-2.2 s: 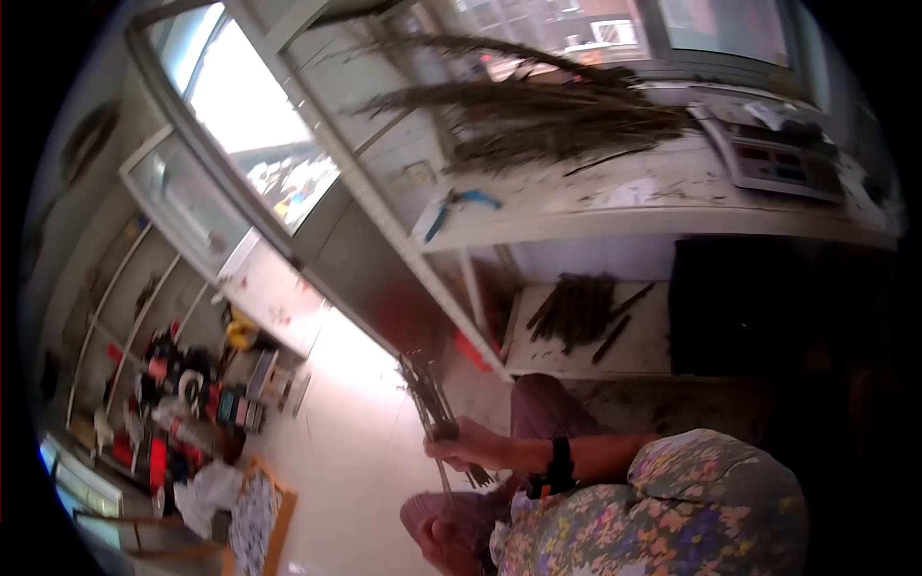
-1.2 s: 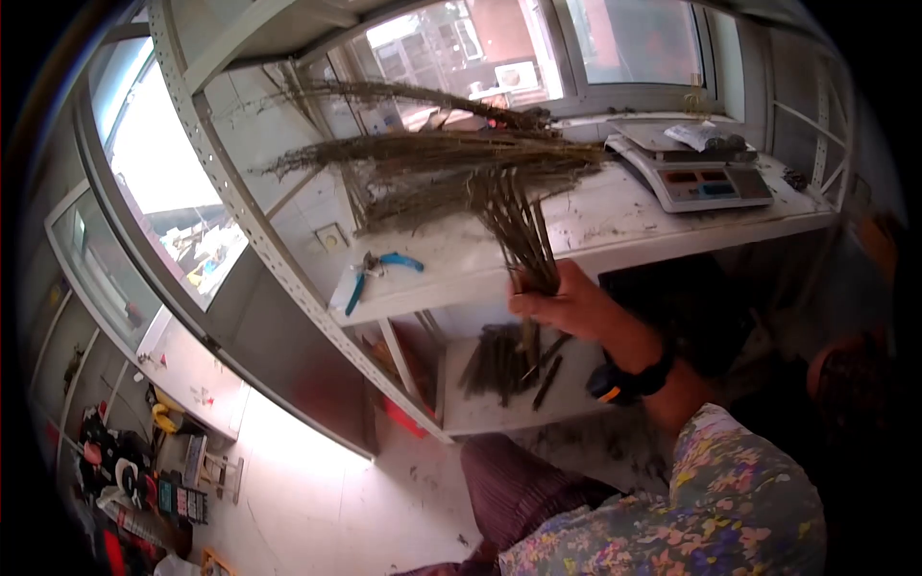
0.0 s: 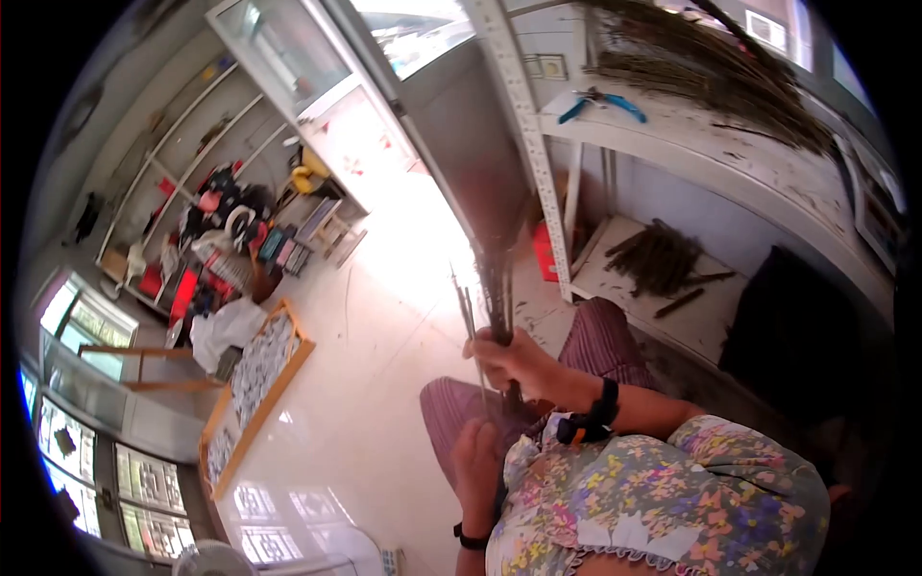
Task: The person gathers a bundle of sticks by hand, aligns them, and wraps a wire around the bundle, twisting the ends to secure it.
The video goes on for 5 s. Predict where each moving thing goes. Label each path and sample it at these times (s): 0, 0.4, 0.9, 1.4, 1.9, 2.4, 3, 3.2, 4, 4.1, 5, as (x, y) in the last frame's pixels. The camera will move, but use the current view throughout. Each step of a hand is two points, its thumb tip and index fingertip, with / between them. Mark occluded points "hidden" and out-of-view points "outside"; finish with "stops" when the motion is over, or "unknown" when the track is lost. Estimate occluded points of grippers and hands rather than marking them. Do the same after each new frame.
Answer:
bundle of thin sticks: (500, 331) (496, 342) (502, 333) (503, 333) (517, 325) (516, 330) (508, 337) (509, 334) (518, 329) (520, 329) (501, 344)
single thin stick: hidden hidden hidden hidden (416, 381) (459, 396) (465, 388) (452, 385) (442, 384) (442, 387) (452, 377)
left hand: (488, 429)/(494, 437) (486, 425)/(493, 434) (497, 423)/(504, 429) (502, 420)/(505, 424) (457, 423)/(468, 428) (481, 425)/(479, 425) (479, 427)/(477, 429) (468, 425)/(470, 434) (483, 429)/(492, 430) (482, 430)/(492, 428) (491, 431)/(501, 435)
right hand: (472, 346)/(471, 355) (475, 344)/(471, 360) (470, 350)/(481, 356) (469, 352)/(481, 356) (486, 335)/(488, 344) (483, 338)/(489, 344) (473, 357)/(486, 358) (475, 356)/(490, 360) (483, 343)/(487, 352) (485, 339)/(488, 350) (496, 357)/(470, 370)

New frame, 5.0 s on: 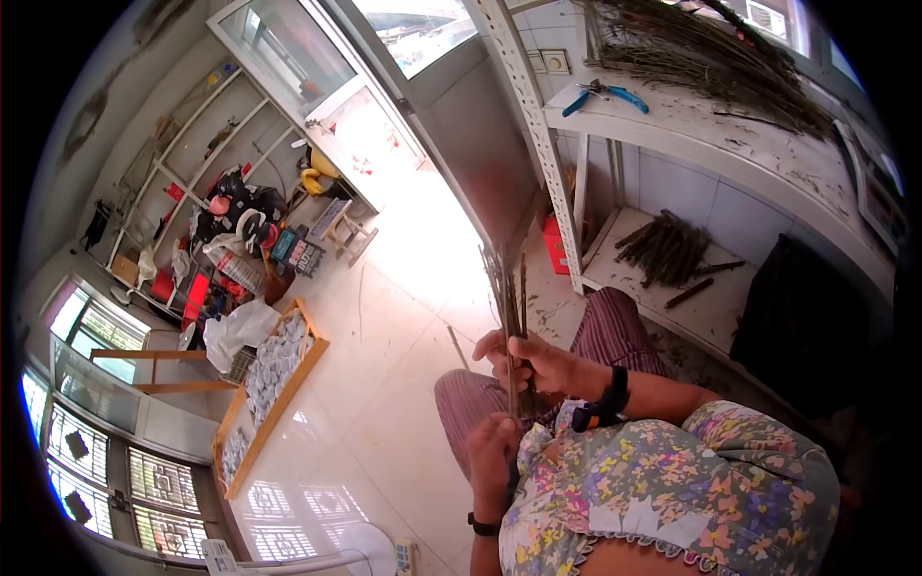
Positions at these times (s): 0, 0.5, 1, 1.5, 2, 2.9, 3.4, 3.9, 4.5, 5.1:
bundle of thin sticks: (513, 331) (511, 336) (512, 334) (527, 321) (501, 352) (494, 357) (491, 410) (495, 415) (517, 330) (507, 319)
single thin stick: (465, 366) (475, 368) (489, 365) (460, 362) hidden hidden hidden hidden hidden hidden
left hand: (504, 419)/(514, 423) (506, 419)/(512, 423) (512, 418)/(519, 421) (483, 414)/(497, 415) (491, 416)/(501, 413) (472, 415)/(473, 413) (458, 427)/(424, 421) (460, 426)/(453, 420) (472, 420)/(479, 418) (498, 384)/(512, 389)
right hand: (508, 343)/(483, 357) (486, 363)/(490, 367) (486, 351)/(493, 357) (495, 333)/(503, 345) (480, 373)/(485, 378) (493, 387)/(497, 389) (514, 443)/(519, 438) (517, 447)/(527, 443) (494, 351)/(503, 366) (478, 343)/(480, 354)

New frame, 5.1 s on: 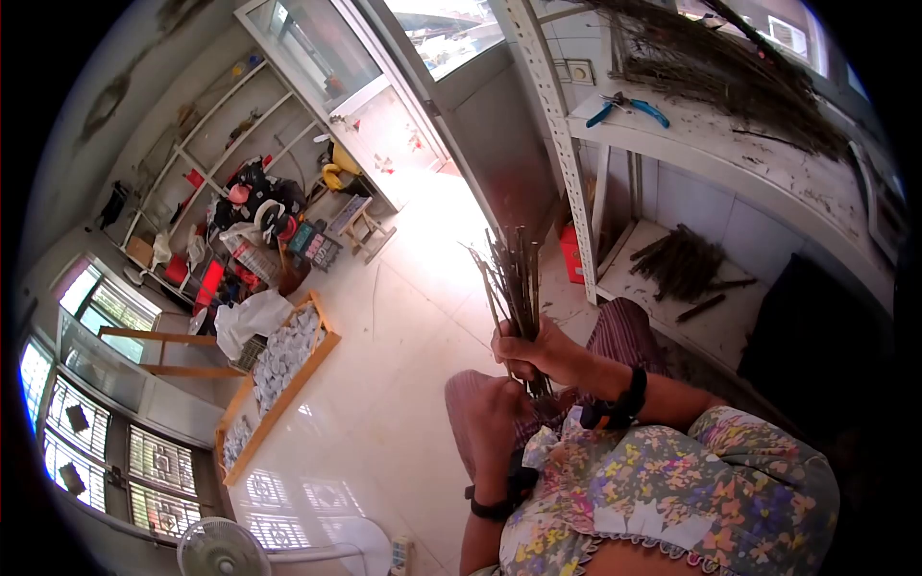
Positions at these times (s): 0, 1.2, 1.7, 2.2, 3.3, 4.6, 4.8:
bundle of thin sticks: (524, 320) (495, 347) (498, 349) (539, 333) (534, 350) (515, 328) (506, 326)
left hand: (511, 383)/(524, 389) (443, 381)/(479, 352) (449, 382)/(485, 352) (452, 378)/(486, 351) (434, 391)/(471, 346) (513, 396)/(494, 378) (515, 396)/(493, 382)
right hand: (495, 340)/(496, 352) (462, 370)/(472, 374) (466, 372)/(478, 377) (477, 377)/(488, 384) (474, 393)/(479, 392) (475, 357)/(486, 372) (472, 365)/(482, 378)

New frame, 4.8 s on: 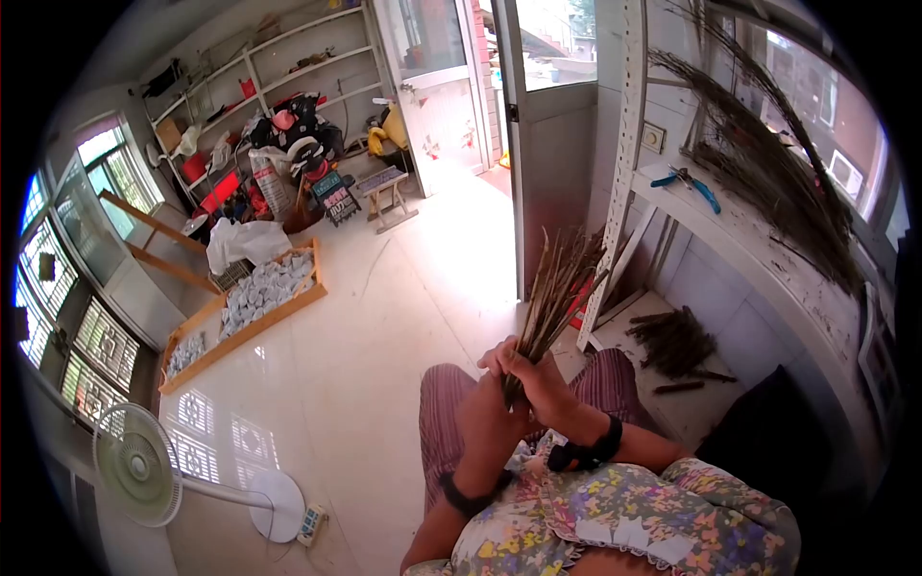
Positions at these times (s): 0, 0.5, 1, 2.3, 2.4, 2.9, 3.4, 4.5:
bundle of thin sticks: (542, 325) (556, 335) (561, 346) (547, 332) (570, 337) (533, 352) (564, 352) (561, 348)
left hand: (523, 395)/(507, 374) (536, 411)/(531, 413) (554, 416)/(541, 414) (467, 365)/(508, 346) (455, 363)/(506, 343) (457, 362)/(514, 341) (498, 373)/(516, 348) (451, 363)/(500, 341)
right hand: (502, 349)/(504, 365) (532, 342)/(537, 340) (558, 328)/(559, 359) (510, 344)/(514, 363) (520, 351)/(522, 367) (492, 388)/(495, 391) (500, 373)/(505, 382) (497, 370)/(503, 383)

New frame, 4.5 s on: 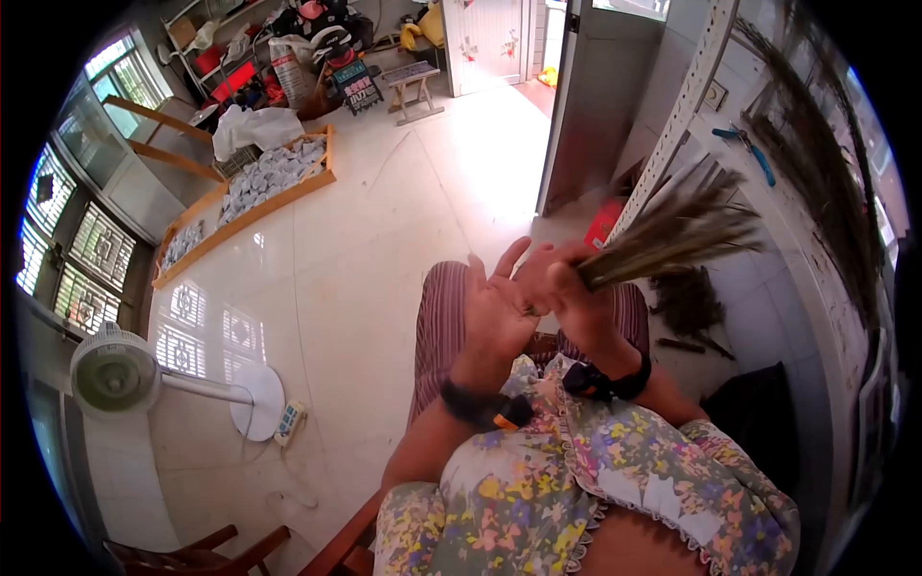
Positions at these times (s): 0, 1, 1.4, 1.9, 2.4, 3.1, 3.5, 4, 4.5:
bundle of thin sticks: (622, 261) (576, 234) (487, 269) (465, 276) (433, 284) (441, 301) (478, 309) (476, 311) (476, 330)
left hand: (474, 256)/(534, 241) (462, 252)/(504, 224) (518, 266)/(527, 238) (492, 243)/(489, 283) (356, 242)/(383, 290) (374, 257)/(406, 299) (492, 273)/(495, 318) (498, 281)/(495, 303) (503, 324)/(494, 246)
right hand: (542, 269)/(543, 288) (537, 257)/(548, 279) (504, 339)/(513, 338) (503, 323)/(504, 306) (537, 309)/(554, 221) (511, 349)/(516, 255) (514, 354)/(506, 315) (511, 356)/(510, 332) (514, 374)/(507, 360)

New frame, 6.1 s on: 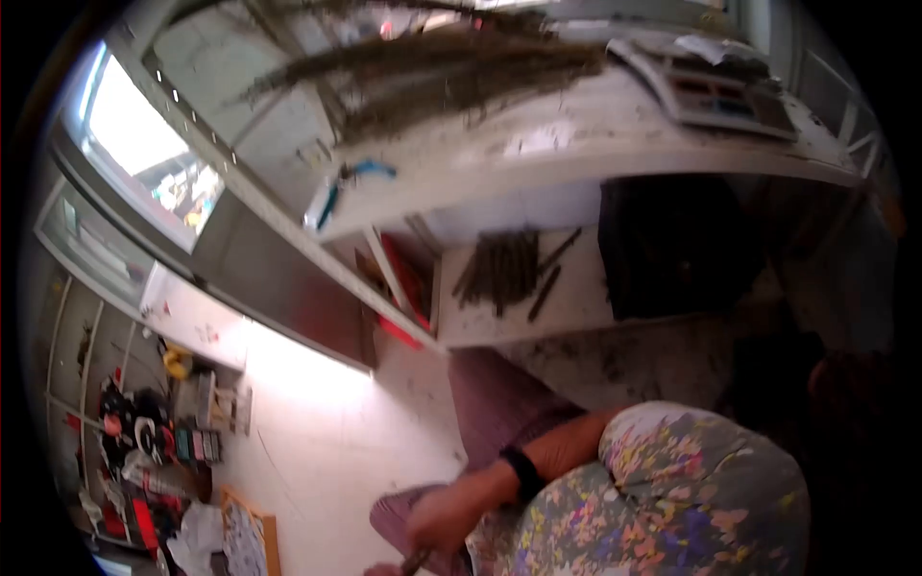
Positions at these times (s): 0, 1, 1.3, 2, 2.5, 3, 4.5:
bundle of thin sticks: (416, 559) (406, 539) (409, 554) (402, 481) (364, 506) (348, 501) outside
left hand: outside (439, 516)/(406, 490) (407, 521)/(385, 517) outside outside outside/(336, 571) outside
right hand: (444, 555)/(432, 550) (436, 507)/(433, 502) (440, 521)/(440, 514) (423, 477)/(416, 470) (382, 506)/(378, 499) (373, 510)/(376, 505) (387, 439)/(384, 431)

